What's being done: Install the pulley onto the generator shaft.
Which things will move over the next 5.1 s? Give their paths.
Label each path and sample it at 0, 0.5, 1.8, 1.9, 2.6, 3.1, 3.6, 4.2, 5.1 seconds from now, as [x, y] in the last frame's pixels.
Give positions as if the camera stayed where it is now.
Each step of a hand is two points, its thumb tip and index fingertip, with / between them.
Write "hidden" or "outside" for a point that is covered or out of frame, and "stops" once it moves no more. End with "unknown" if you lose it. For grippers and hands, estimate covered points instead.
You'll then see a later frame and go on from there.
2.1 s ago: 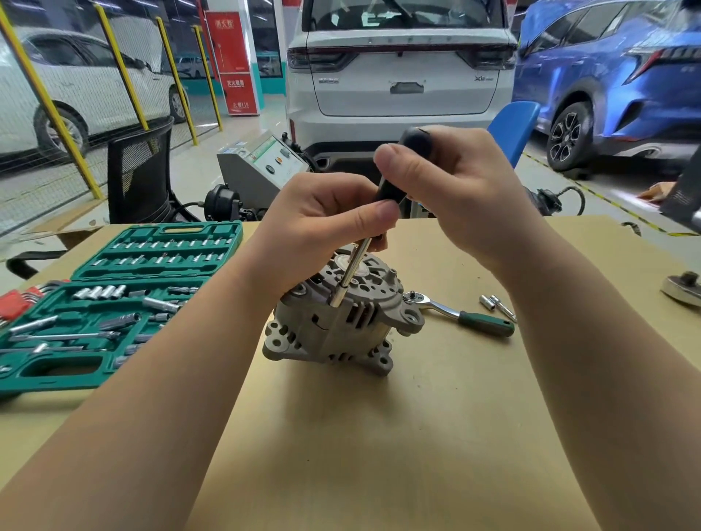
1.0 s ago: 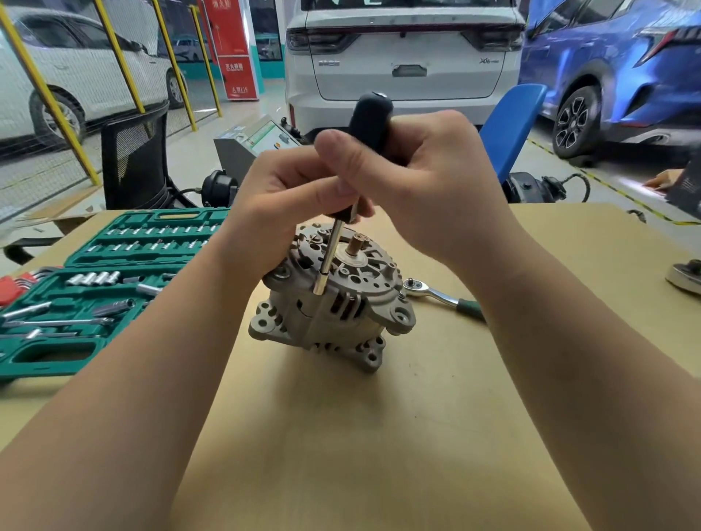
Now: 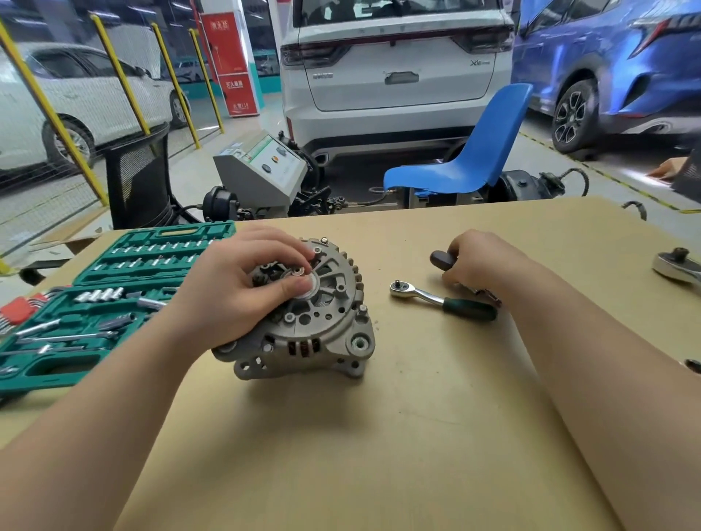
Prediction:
gray metal generator (alternator): [301, 312] [290, 316] [316, 320] [318, 321] [316, 322] [315, 322] [309, 324] [307, 323] [304, 316]
black-handled socket screwdriver: [460, 272] [479, 285] stops
brass grooved pulley: hidden hidden outside outside hidden hidden [619, 381] [398, 325] [402, 317]
left hand: [311, 279]/[306, 274] [258, 235]/[245, 223] [297, 205]/[316, 218] [332, 192]/[335, 221] [421, 267]/[381, 241] [418, 274]/[387, 236] [419, 246]/[390, 234] [411, 251]/[394, 241] [372, 237]/[368, 241]
right hand: [453, 274]/[454, 270] [340, 226]/[341, 238] [359, 279]/[346, 272] [358, 282]/[349, 276] [651, 362]/[669, 328] [668, 388]/outside [641, 315]/[578, 324] [410, 331]/[414, 348] [388, 334]/[391, 292]

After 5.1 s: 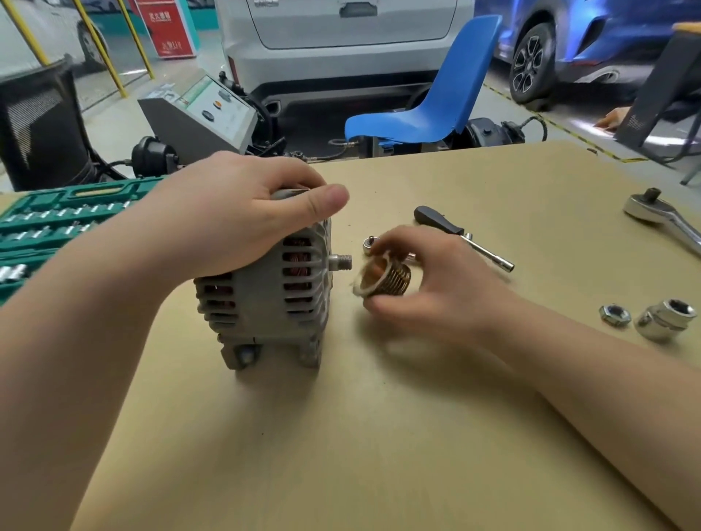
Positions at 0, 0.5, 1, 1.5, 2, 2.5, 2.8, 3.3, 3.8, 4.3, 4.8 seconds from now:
gray metal generator (alternator): [266, 285] [262, 289] [262, 288] [261, 281] [264, 278] [247, 286] [247, 268] [256, 279] [268, 284] stops
brass grooved pulley: [383, 277] [369, 267] [374, 265] [350, 262] [351, 263] [332, 271] [343, 280] [332, 269] [326, 265] stops
steel hex nut: [614, 315] [614, 315] [614, 315] [614, 315] [614, 315] [614, 315] [610, 314] [378, 268] hidden hidden hidden
left hand: [349, 176]/[340, 187] [339, 189]/[333, 187] [333, 182]/[328, 190] [304, 182]/[321, 189] [314, 182]/[328, 188] [361, 181]/[357, 178] [364, 333]/[367, 270] [345, 305]/[350, 239] [339, 295]/[342, 241] [334, 296]/[338, 238] [334, 293]/[338, 237]
right hand: [368, 297]/[369, 250] [368, 275]/[376, 239] [376, 265]/[376, 239] [347, 274]/[358, 224] [360, 274]/[358, 240] [393, 292]/[398, 251] [598, 307]/[579, 284] [379, 276]/[373, 261] [342, 274]/[350, 260] [344, 273]/[348, 261] [347, 260]/[337, 255]

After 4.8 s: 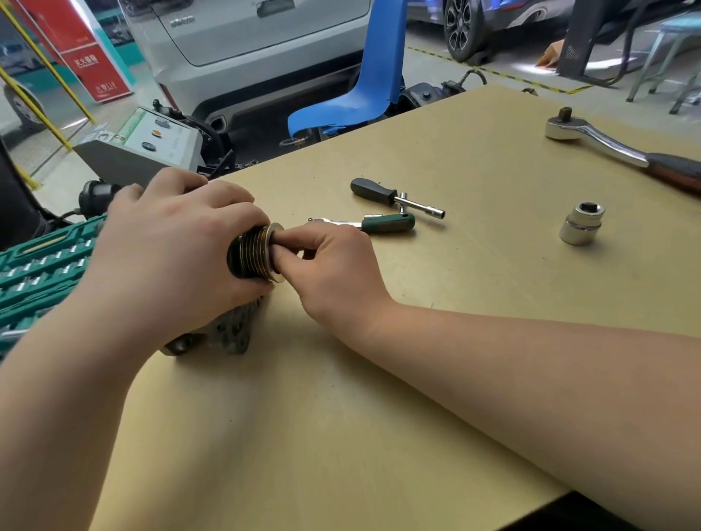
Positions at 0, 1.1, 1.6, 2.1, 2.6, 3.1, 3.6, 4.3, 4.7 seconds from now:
large chrome socket: [582, 223] [582, 223] [582, 223] [582, 223] [582, 223] [582, 223] [582, 223] [534, 237] [507, 245]
left hand: [272, 278]/[263, 224] [277, 274]/[265, 223] [275, 274]/[263, 222] [273, 270]/[265, 226] [274, 270]/[268, 223] [273, 269]/[265, 225] [271, 268]/[262, 225] [271, 272]/[264, 222] [280, 269]/[271, 209]
right hand: [276, 244]/[266, 241] [269, 250]/[272, 263] [273, 257]/[287, 268] [273, 250]/[289, 272] [275, 255]/[270, 255] [273, 248]/[279, 265] [271, 252]/[274, 265] [449, 218]/[449, 203] [500, 242]/[487, 231]

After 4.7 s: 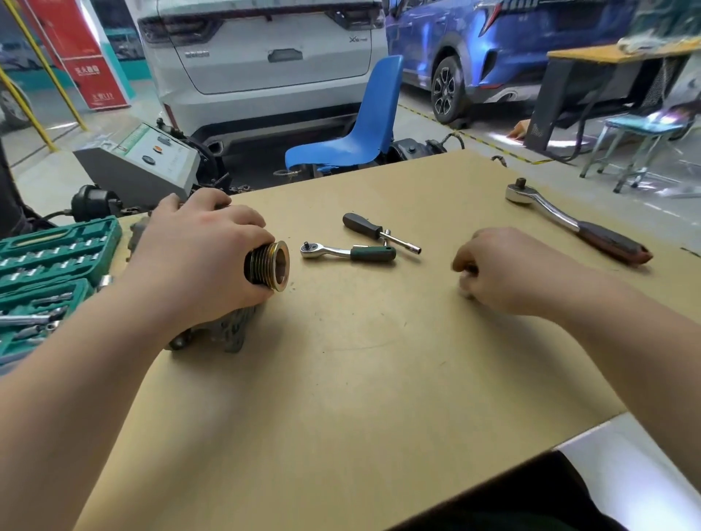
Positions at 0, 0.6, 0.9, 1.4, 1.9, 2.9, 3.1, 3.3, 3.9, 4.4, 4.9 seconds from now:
large chrome socket: [469, 280] [291, 264] [290, 260] [286, 262] [286, 268] [285, 267] [284, 265] [280, 266] [284, 263] [281, 269] [279, 270]
left hand: [280, 280]/[279, 229] [275, 283]/[270, 244] stops
right hand: [464, 276]/[454, 268] [294, 280]/[299, 258] [292, 274]/[292, 253] [285, 267]/[286, 259] [293, 247]/[294, 282] [291, 246]/[292, 271] [288, 275]/[294, 265] [286, 253]/[293, 291] [283, 263]/[297, 262] [283, 249]/[292, 279] [283, 248]/[301, 275]

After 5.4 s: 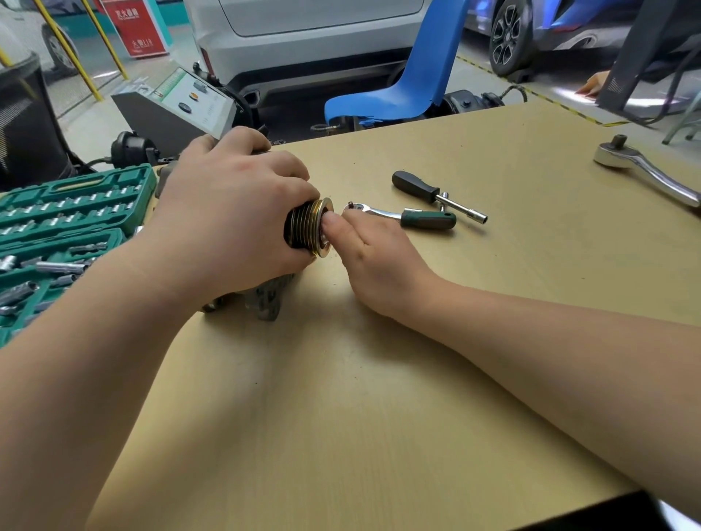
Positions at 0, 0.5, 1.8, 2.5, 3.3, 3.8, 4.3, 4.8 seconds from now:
gray metal generator (alternator): [239, 257] [240, 257] [237, 230] [287, 235] [273, 223] [291, 234] [290, 230] [298, 227]
brass grooved pulley: [309, 227] [310, 227] [315, 229] [315, 229] [364, 203] hidden hidden hidden
large chrome socket: [326, 233] [326, 235] [520, 191] [559, 193] [612, 197] stops
left hand: [321, 235]/[315, 195] [324, 236]/[319, 195] [185, 143]/[224, 154] [213, 144]/[234, 141] [240, 152]/[274, 175] [213, 198]/[257, 205] [228, 174]/[282, 189] [262, 133]/[306, 190]
right hand: [330, 214]/[340, 253] [327, 217]/[348, 252] [523, 187]/[519, 179] [512, 173]/[495, 163] [224, 251]/[291, 158] [307, 245]/[299, 141] [289, 249]/[342, 144] [323, 164]/[337, 156]

